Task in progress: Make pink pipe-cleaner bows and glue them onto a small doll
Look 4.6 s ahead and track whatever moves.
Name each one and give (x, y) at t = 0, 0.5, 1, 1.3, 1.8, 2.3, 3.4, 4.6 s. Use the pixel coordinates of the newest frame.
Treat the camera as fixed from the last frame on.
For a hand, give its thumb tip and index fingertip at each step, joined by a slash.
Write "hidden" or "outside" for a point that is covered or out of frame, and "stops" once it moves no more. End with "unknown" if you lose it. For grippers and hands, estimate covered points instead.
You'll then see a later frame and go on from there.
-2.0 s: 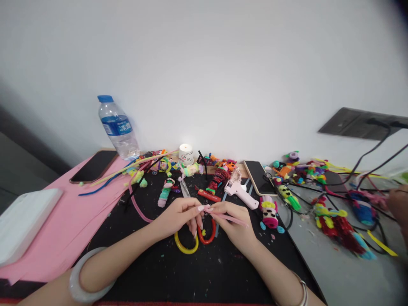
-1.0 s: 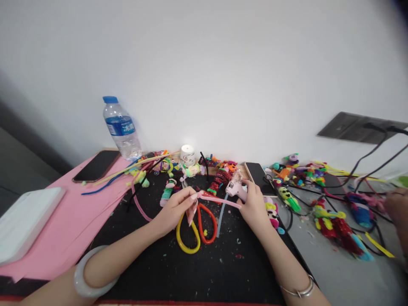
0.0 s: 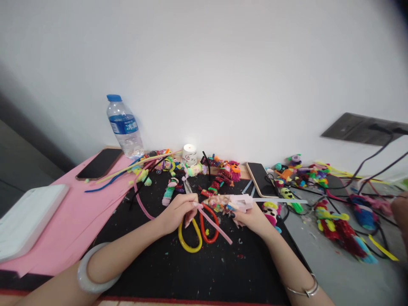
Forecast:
pink pipe cleaner: (209, 219) (209, 220) (208, 220) (208, 222) (208, 221) (212, 213) stops
pale pink hot glue gun: (235, 203) (232, 204) (232, 204) (232, 204) (238, 192) (239, 184) (240, 188) (240, 188)
left hand: (200, 204)/(192, 213) (200, 203)/(193, 214) (199, 204)/(193, 213) (200, 204)/(193, 215) (202, 203)/(193, 214) (201, 199)/(195, 211) (207, 204)/(204, 214) (209, 215)/(199, 224)
right hand: (228, 213)/(222, 203) (225, 216)/(220, 205) (226, 215)/(221, 205) (226, 215)/(221, 204) (233, 200)/(229, 195) (242, 193)/(245, 180) (217, 214)/(217, 220) (219, 213)/(217, 216)

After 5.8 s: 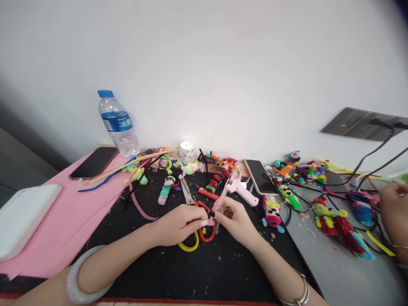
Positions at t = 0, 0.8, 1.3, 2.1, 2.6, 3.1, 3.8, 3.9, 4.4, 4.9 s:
pink pipe cleaner: (214, 214) (214, 213) (213, 212) (210, 209) (210, 206) (209, 208) (206, 211) stops
pale pink hot glue gun: (238, 186) (238, 186) (238, 186) (238, 186) (238, 186) (237, 183) (238, 192) (237, 196) (232, 201) (232, 200)
left hand: (209, 221)/(206, 232) (207, 218)/(203, 228) (206, 211)/(201, 224) (203, 202)/(202, 211) (201, 196)/(198, 208) (202, 198)/(195, 208) stops
right hand: (212, 211)/(214, 214) (212, 211)/(214, 211) (214, 211)/(217, 214) (216, 211)/(211, 210) (224, 203)/(218, 190) (241, 194)/(242, 180) (232, 198)/(230, 191) (229, 204)/(227, 197) (226, 210)/(221, 198) (226, 209)/(222, 198)

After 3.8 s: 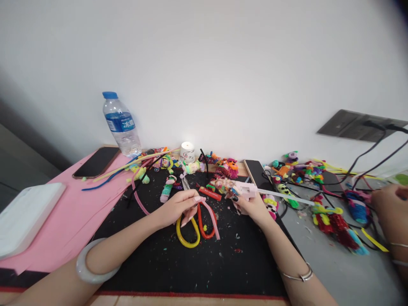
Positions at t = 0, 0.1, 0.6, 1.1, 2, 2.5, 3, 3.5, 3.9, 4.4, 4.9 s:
pink pipe cleaner: (208, 208) (207, 207) (207, 208) (207, 208) (207, 211) (209, 209) (213, 210) (215, 211) (216, 214) stops
pale pink hot glue gun: (238, 190) (237, 194) (233, 198) (232, 198) (241, 180) stops
left hand: (203, 198)/(197, 207) (202, 198)/(196, 207) (201, 197)/(195, 206) (201, 197)/(195, 207) (203, 199)/(196, 209) (203, 197)/(197, 207) (205, 200)/(200, 211) (206, 213)/(201, 222) (207, 222)/(202, 229) (205, 227)/(207, 231) (206, 228)/(208, 235)
right hand: (232, 196)/(230, 190) (230, 202)/(228, 195) (226, 208)/(221, 197) (226, 206)/(222, 196) (237, 187)/(235, 182) (243, 190)/(245, 176) (216, 215)/(217, 218) (221, 208)/(217, 217) (220, 207)/(217, 218) (218, 207)/(216, 222) (215, 208)/(217, 223)

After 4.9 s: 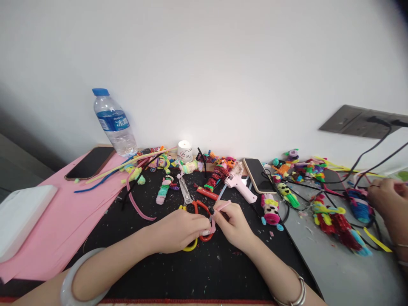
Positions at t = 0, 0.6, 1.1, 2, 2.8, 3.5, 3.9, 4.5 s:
pink pipe cleaner: (214, 219) (213, 219) (213, 213) (213, 203) (207, 201) (203, 200) (201, 203) (201, 203)
pale pink hot glue gun: (237, 182) (237, 182) (237, 182) (237, 182) (235, 178) (250, 177) (231, 196) (228, 196)
left hand: (203, 231)/(205, 237) (203, 230)/(204, 238) (202, 216)/(205, 218) (204, 200)/(206, 208) (199, 193)/(198, 200) (195, 191)/(192, 198) stops
right hand: (212, 210)/(214, 225) (210, 211)/(214, 225) (215, 206)/(217, 208) (217, 207)/(213, 206) (232, 193)/(228, 184) (241, 185)/(242, 180) (223, 204)/(221, 195) (222, 204)/(220, 197)

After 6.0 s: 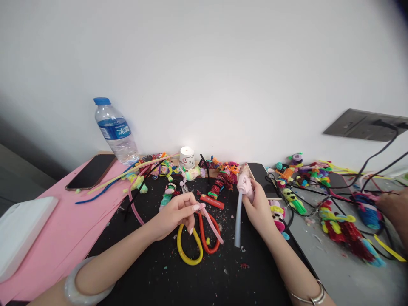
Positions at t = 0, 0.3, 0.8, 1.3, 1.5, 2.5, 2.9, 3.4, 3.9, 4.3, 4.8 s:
pink pipe cleaner: (208, 218) (209, 218) (211, 218) (210, 217) (210, 218) (213, 221) (215, 225) (217, 230) stops
left hand: (201, 205)/(195, 211) (202, 205)/(195, 211) (206, 210)/(204, 217) (206, 209)/(205, 219) (205, 209)/(205, 219) (207, 219)/(208, 226) (208, 227)/(206, 235) (209, 235)/(210, 244) stops
right hand: (244, 194)/(247, 178) (246, 198)/(249, 180) (216, 226)/(216, 232) (216, 226)/(215, 231) (216, 227)/(214, 230) (220, 226)/(216, 230) (223, 223)/(219, 229) (221, 220)/(222, 229) stops

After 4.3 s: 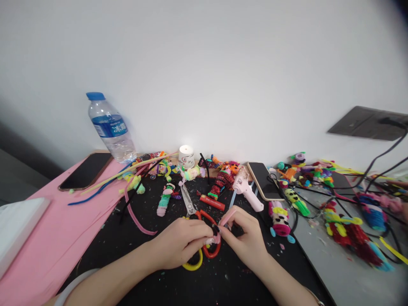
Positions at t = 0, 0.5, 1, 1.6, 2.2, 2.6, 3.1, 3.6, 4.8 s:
pink pipe cleaner: (219, 233) (220, 233) (220, 233) (220, 233) (220, 233) (220, 232) (219, 233) (218, 232) (207, 202)
left hand: (209, 239)/(213, 246) (209, 238)/(213, 247) (209, 239)/(213, 246) (208, 239)/(210, 247) (209, 239)/(210, 248) (208, 238)/(209, 248) (209, 239)/(210, 247) (208, 237)/(212, 245) (203, 213)/(205, 220)
right hand: (220, 224)/(224, 230) (221, 223)/(223, 230) (220, 223)/(222, 229) (219, 223)/(223, 231) (219, 224)/(223, 229) (219, 223)/(224, 231) (219, 223)/(222, 230) (219, 223)/(223, 229) (239, 206)/(238, 231)

